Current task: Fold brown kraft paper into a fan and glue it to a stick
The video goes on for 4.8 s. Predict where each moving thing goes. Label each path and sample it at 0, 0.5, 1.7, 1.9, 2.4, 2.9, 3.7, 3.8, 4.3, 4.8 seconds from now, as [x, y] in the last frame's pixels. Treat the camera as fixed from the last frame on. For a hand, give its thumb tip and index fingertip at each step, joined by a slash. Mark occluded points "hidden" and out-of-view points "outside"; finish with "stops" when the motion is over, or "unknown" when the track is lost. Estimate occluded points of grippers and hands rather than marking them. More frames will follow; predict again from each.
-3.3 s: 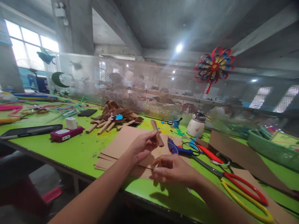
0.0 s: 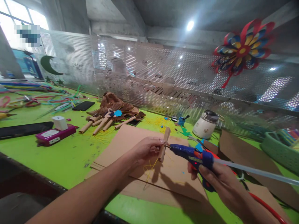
folded brown paper fan with yellow string: [164, 144] [164, 145] [163, 148] [162, 149] [162, 150] [162, 152] [161, 154] stops
blue hot glue gun: [194, 156] [193, 159] [193, 162] [193, 163] [192, 164] [193, 163] [191, 167] [191, 168] [193, 163] [191, 172]
right hand: [198, 167]/[193, 176] [198, 170]/[193, 179] [199, 173]/[199, 189] [198, 174]/[198, 189] [198, 177]/[199, 191] [199, 176]/[200, 191] [197, 180]/[199, 195] [197, 183]/[199, 196] [199, 176]/[200, 191] [199, 185]/[198, 196]

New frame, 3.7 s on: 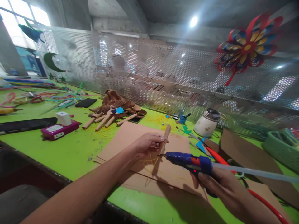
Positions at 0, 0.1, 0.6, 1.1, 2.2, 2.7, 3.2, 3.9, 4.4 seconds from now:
folded brown paper fan with yellow string: [162, 149] [162, 149] [161, 150] [161, 149] [162, 135] [169, 138] [168, 138] [166, 141] [165, 139]
blue hot glue gun: [192, 162] [191, 164] [193, 158] [191, 167] [183, 143] [186, 144] stops
left hand: [167, 140]/[169, 142] [166, 140]/[168, 142] [166, 140]/[168, 142] [166, 140]/[168, 142] [163, 132]/[166, 134] [171, 139]/[173, 142] [169, 137]/[170, 141] [169, 138]/[165, 143] [167, 135]/[165, 139]
right hand: [197, 175]/[198, 189] [197, 177]/[198, 190] [199, 171]/[199, 185] [199, 179]/[198, 190] [188, 148]/[186, 142] [168, 150]/[166, 156] [168, 152]/[168, 158] stops

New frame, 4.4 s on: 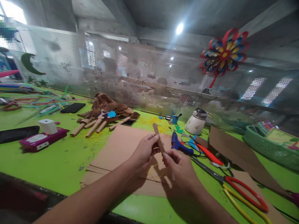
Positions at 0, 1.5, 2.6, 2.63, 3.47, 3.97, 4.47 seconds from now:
folded brown paper fan with yellow string: [160, 141] [160, 145] [157, 149] [156, 149] [165, 138] [162, 142] hidden
left hand: [161, 136]/[159, 141] [162, 136]/[159, 141] [156, 132]/[154, 136] [156, 132]/[154, 136] [171, 150]/[171, 142] [154, 134]/[156, 118] [131, 109]/[127, 99]
right hand: [163, 155]/[163, 160] [162, 156]/[161, 165] [159, 163]/[159, 171] [159, 163]/[159, 171] [167, 153]/[165, 152] [172, 158]/[166, 156] unknown

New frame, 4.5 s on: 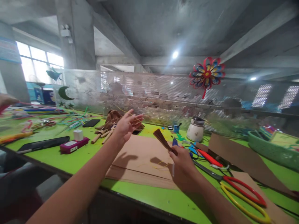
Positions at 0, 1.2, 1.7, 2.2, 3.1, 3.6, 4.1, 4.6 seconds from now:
folded brown paper fan with yellow string: hidden [165, 149] [157, 144] [139, 138] [149, 153] [151, 157] [149, 157] [158, 156]
left hand: [137, 117]/[134, 111] [167, 151]/[167, 149] [157, 144]/[154, 146] [141, 139]/[144, 141] [141, 159]/[149, 141] [150, 165]/[155, 147] [148, 165]/[151, 140] [158, 159]/[156, 160]

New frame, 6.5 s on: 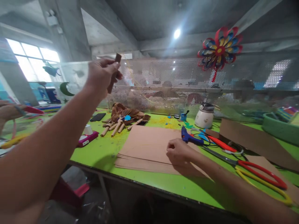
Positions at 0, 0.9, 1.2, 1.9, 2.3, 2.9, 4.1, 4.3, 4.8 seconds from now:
folded brown paper fan with yellow string: [114, 73] [157, 97] [165, 116] [171, 135] [170, 137] [172, 137] [168, 134] stops
left hand: [120, 65]/[121, 66] [160, 100]/[160, 102] [169, 120]/[169, 121] [173, 137]/[176, 137] [171, 138]/[174, 137] [173, 138]/[176, 138] [170, 136]/[174, 135] [170, 138]/[173, 137] [171, 137]/[172, 138]
right hand: [168, 151]/[170, 154] [167, 139]/[165, 141] [181, 129]/[177, 125] [183, 135]/[183, 140] [183, 135]/[185, 139] [195, 130]/[194, 132] [182, 137]/[182, 142] [186, 137]/[187, 143] [196, 129]/[196, 137]

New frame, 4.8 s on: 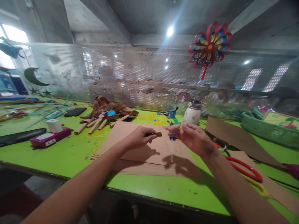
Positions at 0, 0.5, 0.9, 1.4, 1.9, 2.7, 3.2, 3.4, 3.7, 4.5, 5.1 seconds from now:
folded brown paper fan with yellow string: [154, 134] [159, 139] [161, 139] [157, 137] [158, 137] [165, 129] [164, 132] [165, 134] [163, 131] [151, 126] [151, 124]
left hand: [156, 135]/[158, 136] [162, 140]/[164, 140] [163, 141]/[165, 141] [160, 139]/[161, 140] [164, 141]/[163, 144] [154, 126]/[154, 124] [158, 137]/[161, 135] [159, 142]/[159, 141] [158, 140]/[159, 141] [155, 128]/[154, 130] [155, 128]/[154, 129]
right hand: [183, 126]/[183, 134] [180, 124]/[185, 130] [184, 125]/[190, 128] [178, 126]/[183, 130] [162, 137]/[163, 138] [178, 126]/[178, 128] [175, 128]/[175, 130] [174, 129]/[175, 129] [181, 123]/[181, 121] [156, 144]/[157, 151] [153, 147]/[159, 155]

